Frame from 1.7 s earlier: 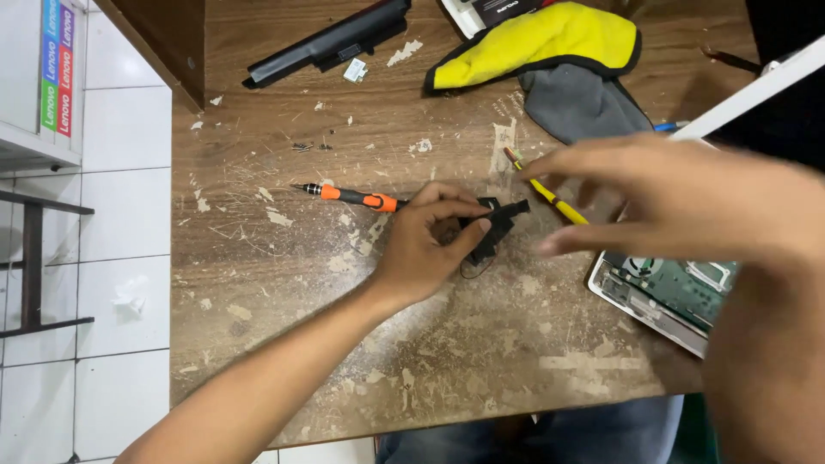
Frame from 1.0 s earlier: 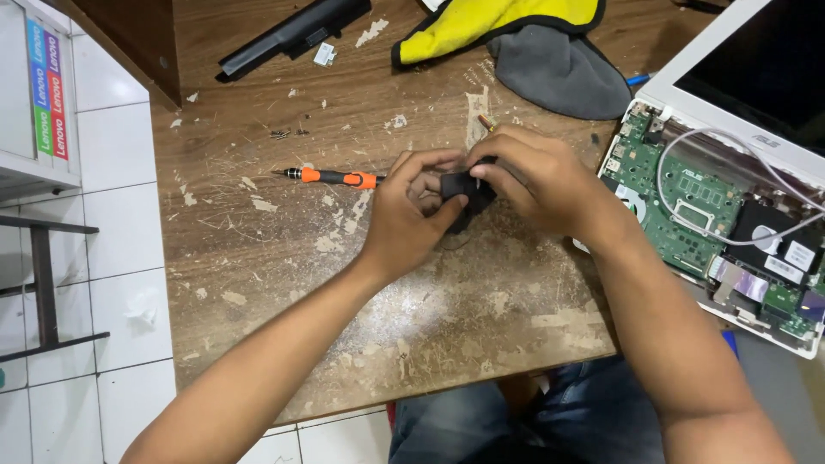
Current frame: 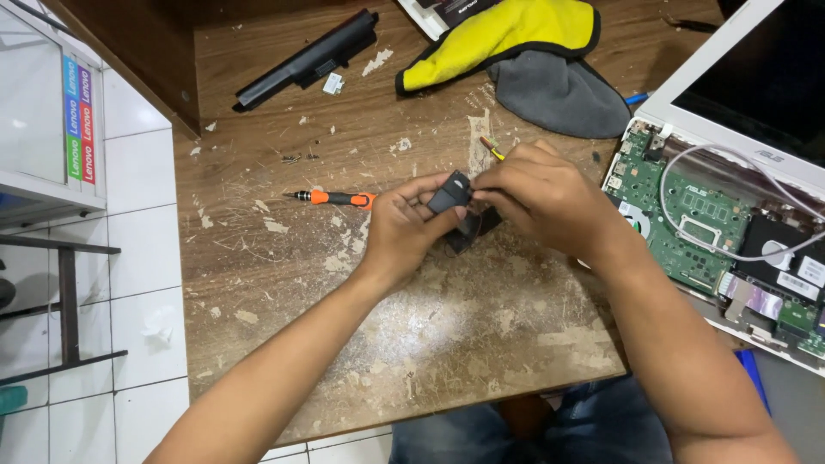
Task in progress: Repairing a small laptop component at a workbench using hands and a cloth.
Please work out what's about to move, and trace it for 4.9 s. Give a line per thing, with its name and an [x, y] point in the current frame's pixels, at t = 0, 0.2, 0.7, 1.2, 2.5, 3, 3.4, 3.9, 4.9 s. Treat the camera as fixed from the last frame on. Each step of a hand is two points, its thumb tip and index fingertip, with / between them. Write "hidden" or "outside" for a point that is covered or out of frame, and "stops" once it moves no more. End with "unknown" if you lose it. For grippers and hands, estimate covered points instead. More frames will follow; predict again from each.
strip of black tape: hidden hidden [487, 196] hidden hidden hidden [477, 180] [474, 185] hidden
left hand: [470, 209]/[458, 174] [470, 202]/[461, 180] [469, 207]/[468, 191] [465, 207]/[469, 179] [470, 212]/[471, 198] [470, 210]/[470, 194] [470, 213]/[470, 196] [469, 212]/[470, 196] [477, 217]/[478, 213]
right hand: [477, 194]/[477, 191] [478, 198]/[479, 194] [467, 199]/[469, 196] [472, 187]/[472, 187] [478, 177]/[476, 176] stops

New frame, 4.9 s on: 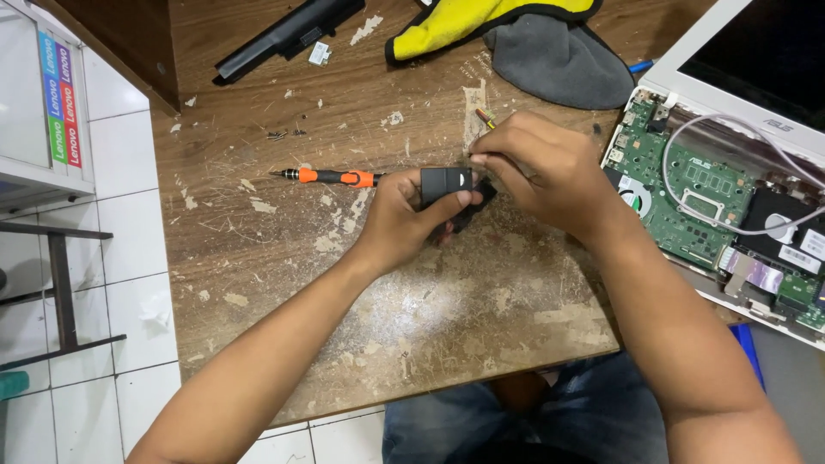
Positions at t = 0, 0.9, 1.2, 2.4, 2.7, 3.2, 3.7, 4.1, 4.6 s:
small black laptop speaker module: [445, 184] [446, 181] [449, 176] [454, 172] [458, 173] [459, 166] stops
strip of black tape: hidden hidden hidden [495, 160] [498, 157] [512, 147] [510, 142] [507, 147] [499, 152]
left hand: [472, 195]/[473, 191] [459, 187]/[468, 189] [428, 163]/[461, 141] [442, 175]/[450, 133] [453, 182]/[458, 129] [452, 184]/[453, 128] [449, 182]/[451, 130] stops
right hand: [473, 153]/[471, 158] [461, 170]/[458, 168] [460, 175]/[456, 174] [474, 162]/[476, 159] [478, 157]/[480, 154] [489, 142]/[493, 142] [489, 142]/[490, 144] [489, 145]/[492, 143] [485, 149]/[483, 149]

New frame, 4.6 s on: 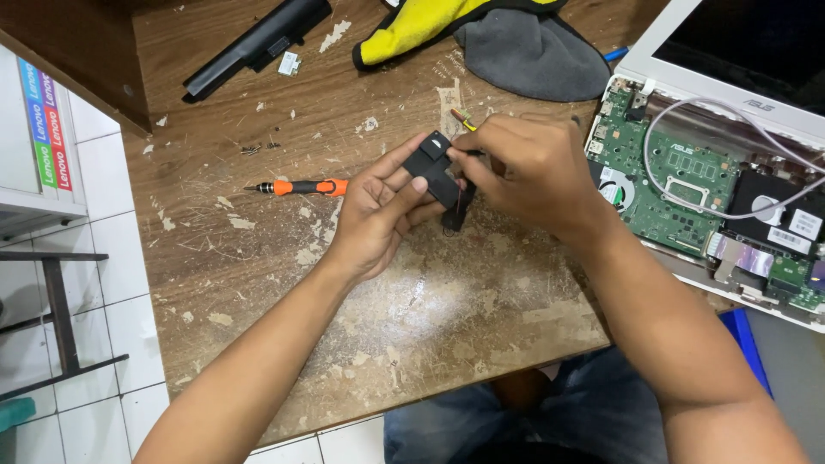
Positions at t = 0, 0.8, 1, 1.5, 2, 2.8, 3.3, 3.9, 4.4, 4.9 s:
small black laptop speaker module: [433, 169] [434, 181] [441, 185] [449, 189] [449, 188] [452, 190] [454, 193] [445, 198] [434, 211] [431, 215]
strip of black tape: [474, 153] [471, 161] [481, 153] [485, 156] [488, 163] [492, 156] [495, 155] [483, 192] [466, 187] [470, 180]
left hand: [426, 183]/[427, 135] [440, 201]/[433, 137] [444, 205]/[437, 146] [448, 211]/[438, 154] [452, 214]/[438, 155] [455, 214]/[440, 155] [457, 220]/[444, 155] [453, 218]/[442, 157] [438, 197]/[445, 162] [432, 187]/[455, 174]
right hand: [459, 151]/[458, 152] [457, 161]/[463, 167] [459, 153]/[469, 160] [461, 158]/[475, 157] [467, 170]/[473, 169] [471, 158]/[479, 159] [471, 166]/[471, 159] [458, 201]/[447, 198] [441, 199]/[432, 203] [441, 191]/[433, 193]

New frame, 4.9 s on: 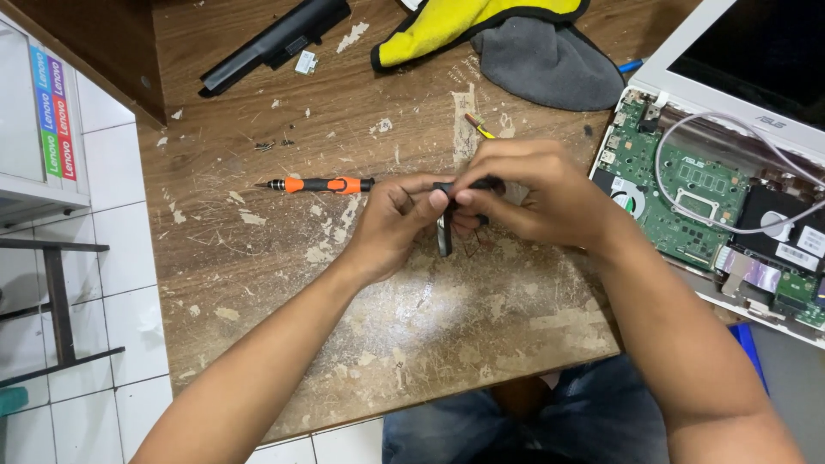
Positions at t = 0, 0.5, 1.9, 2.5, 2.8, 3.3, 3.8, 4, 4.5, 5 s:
small black laptop speaker module: [443, 219] [441, 216] [458, 202] [456, 208] [455, 209] [454, 209] [459, 224] [459, 211] [466, 211] [464, 216]
strip of black tape: [485, 186] [490, 167] [499, 170] [491, 185] [491, 188] [490, 189] [489, 187] [492, 165] [503, 146] [507, 154]
left hand: [446, 191]/[468, 179] [442, 189]/[472, 182] [454, 206]/[460, 156] [454, 206]/[460, 156] [462, 221]/[464, 164] [468, 229]/[465, 166] [473, 238]/[471, 177] [470, 233]/[468, 176] [475, 247]/[473, 183] [476, 252]/[472, 188]
right hand: [456, 196]/[448, 197] [458, 174]/[451, 173] [462, 185]/[454, 188] [457, 195]/[452, 200] [457, 199]/[454, 203] [458, 200]/[451, 204] [456, 203]/[453, 212] [466, 174]/[464, 179] [484, 147]/[481, 155] [483, 164]/[475, 175]

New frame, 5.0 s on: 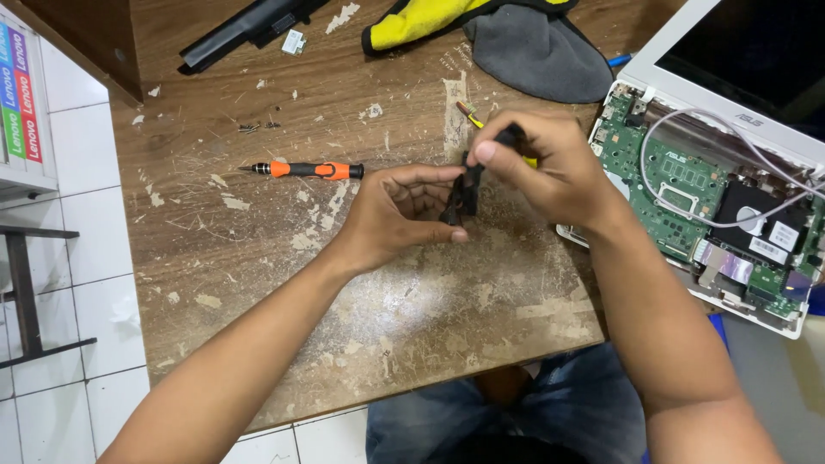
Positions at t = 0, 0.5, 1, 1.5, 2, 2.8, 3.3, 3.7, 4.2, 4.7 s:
small black laptop speaker module: [454, 204] [453, 206] [454, 205] [449, 198] [445, 186] [452, 192] [448, 187] [443, 185] [439, 176] [441, 187]
strip of black tape: [499, 142] [490, 170] [491, 147] [493, 163] [477, 174] [488, 167] [485, 166] [482, 169] [497, 150] [494, 157]
left hand: [465, 240]/[463, 176] [464, 235]/[460, 172] [464, 232]/[459, 176] [459, 220]/[454, 163] [456, 214]/[446, 150] [455, 213]/[443, 155] [453, 211]/[438, 153] [447, 201]/[435, 146] [433, 180]/[438, 128] [430, 182]/[444, 138]
right hand: [475, 151]/[467, 162] [456, 178]/[448, 186] [463, 149]/[460, 153] [455, 167]/[446, 174] [446, 173]/[444, 179] [449, 170]/[443, 172] [448, 167]/[438, 172] [457, 185]/[455, 194] [459, 160]/[453, 163] [451, 157]/[448, 161]

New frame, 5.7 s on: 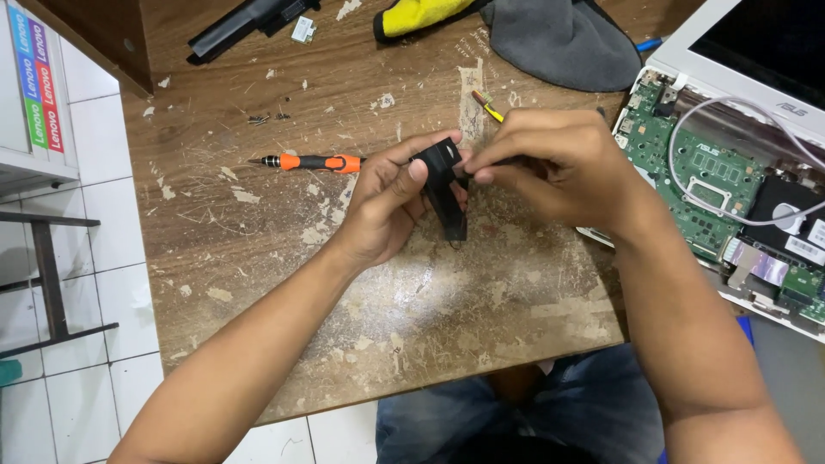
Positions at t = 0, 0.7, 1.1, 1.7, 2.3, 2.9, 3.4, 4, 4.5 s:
small black laptop speaker module: [443, 184] [449, 174] [450, 182] [450, 161] [443, 159] [439, 162] [441, 150] [439, 149] [440, 157]
strip of black tape: [511, 162] [511, 157] [515, 164] [536, 143] [536, 143] hidden hidden hidden hidden
yellow and gray microfiber cloth: [526, 22] [526, 22] [526, 22] outside outside [476, 68] [473, 72] [472, 65] [465, 74]
left hand: [424, 160]/[456, 132] [435, 155]/[454, 133] [436, 152]/[457, 121] [433, 146]/[456, 123] [425, 144]/[451, 125] [422, 148]/[441, 120] [445, 170]/[432, 115] [447, 166]/[434, 122] [452, 172]/[446, 136]
right hand: [466, 172]/[464, 172] [461, 155]/[452, 154] [489, 184]/[484, 181] [588, 84]/[578, 46] [564, 56]/[580, 57] [461, 155]/[473, 143] [468, 151]/[465, 145] [473, 137]/[478, 130] [454, 147]/[456, 142]

